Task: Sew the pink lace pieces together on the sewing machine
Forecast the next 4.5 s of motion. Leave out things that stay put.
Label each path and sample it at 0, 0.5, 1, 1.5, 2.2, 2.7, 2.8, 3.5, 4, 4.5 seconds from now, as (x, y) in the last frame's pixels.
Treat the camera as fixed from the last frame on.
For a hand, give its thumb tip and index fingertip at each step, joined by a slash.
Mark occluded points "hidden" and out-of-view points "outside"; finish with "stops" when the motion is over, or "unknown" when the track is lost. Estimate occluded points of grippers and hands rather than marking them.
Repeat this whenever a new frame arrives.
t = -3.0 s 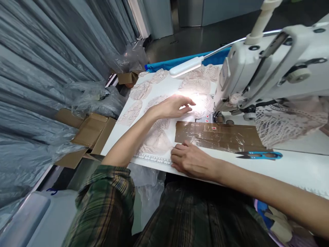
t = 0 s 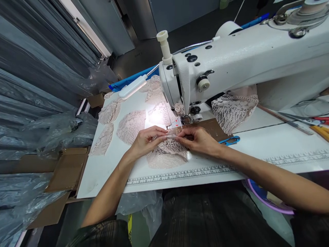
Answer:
pink lace piece: (167, 150) (168, 143) (170, 139) (169, 137) (169, 141) (167, 140) stops
left hand: (168, 140)/(169, 138) (175, 125)/(172, 123) (172, 139)/(171, 134) (179, 144)/(178, 139) (182, 155)/(181, 156) (179, 152)/(177, 154) (179, 152)/(177, 154) (177, 144)/(178, 143) (180, 152)/(181, 151) (180, 150)/(182, 146)
right hand: (176, 139)/(178, 143) (180, 141)/(177, 135) (187, 136)/(179, 134) (198, 148)/(187, 145) (190, 136)/(180, 133) (192, 133)/(181, 131) (190, 135)/(180, 131) (191, 150)/(184, 153) (191, 137)/(179, 132) (194, 136)/(182, 132)

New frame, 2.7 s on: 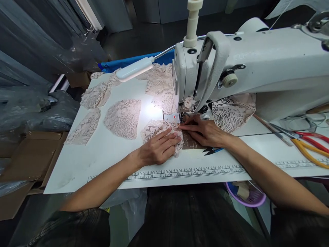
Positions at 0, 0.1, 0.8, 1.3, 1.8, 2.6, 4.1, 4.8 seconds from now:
left hand: (176, 150)/(173, 153) (176, 151)/(173, 152) (174, 142)/(175, 140) (176, 151)/(177, 149) (177, 148)/(180, 145) (176, 147)/(182, 143) (183, 141)/(182, 128) (175, 132)/(179, 123)
right hand: (190, 132)/(179, 128) (188, 134)/(177, 128) (188, 150)/(180, 152) (188, 136)/(177, 129) (192, 136)/(180, 130) (197, 132)/(184, 130) (191, 140)/(180, 140) (188, 137)/(178, 133)

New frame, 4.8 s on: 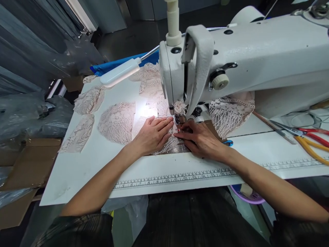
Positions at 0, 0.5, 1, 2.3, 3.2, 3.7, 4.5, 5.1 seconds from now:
left hand: (170, 135)/(175, 125) (172, 141)/(174, 127) (173, 141)/(175, 130) (174, 137)/(177, 127) (175, 139)/(178, 127) (175, 140)/(177, 127) (161, 109)/(158, 112) (160, 110)/(160, 106)

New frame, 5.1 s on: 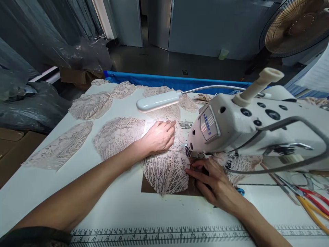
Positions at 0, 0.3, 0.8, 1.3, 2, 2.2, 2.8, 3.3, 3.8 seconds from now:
left hand: (174, 137)/(173, 132) (174, 137)/(174, 132) (191, 178)/(189, 164) (191, 179)/(186, 161) (188, 175)/(186, 163) (188, 177)/(185, 164) (186, 176)/(185, 165) (183, 166)/(184, 158) (187, 174)/(190, 163)

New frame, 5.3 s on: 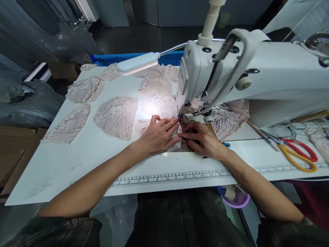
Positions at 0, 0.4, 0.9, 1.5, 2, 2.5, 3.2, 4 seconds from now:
pink lace piece: (159, 130) (158, 132) (159, 129) (160, 128) (161, 126) (159, 126) (160, 125) (162, 122)
left hand: (180, 139)/(179, 127) (181, 140)/(177, 127) (180, 139)/(180, 128) (180, 140)/(180, 127) (178, 138)/(180, 129) (178, 132)/(179, 123) (176, 137)/(178, 137) (175, 134)/(177, 135)
right hand: (187, 141)/(178, 137) (188, 140)/(176, 138) (188, 140)/(177, 138) (188, 140)/(178, 137) (187, 141)/(178, 136) (186, 135)/(178, 130) (194, 131)/(188, 128) (190, 142)/(180, 138)

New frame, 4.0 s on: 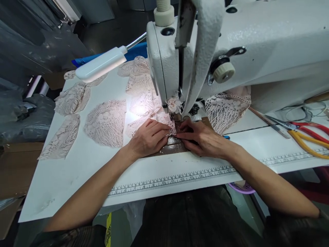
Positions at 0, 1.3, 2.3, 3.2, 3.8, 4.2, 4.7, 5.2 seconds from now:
blue thread snips: (225, 138) (225, 138) (212, 149) (204, 150) stops
left hand: (167, 135)/(170, 136) (171, 139)/(172, 136) (174, 139)/(174, 139) (170, 136)/(171, 136) (173, 138)/(174, 139) (172, 138)/(174, 138) (172, 141)/(174, 139) (172, 143)/(174, 138)
right hand: (184, 142)/(174, 138) (183, 144)/(175, 140) (214, 152)/(205, 143) (184, 142)/(172, 138) (185, 132)/(175, 130) (186, 135)/(174, 134) stops

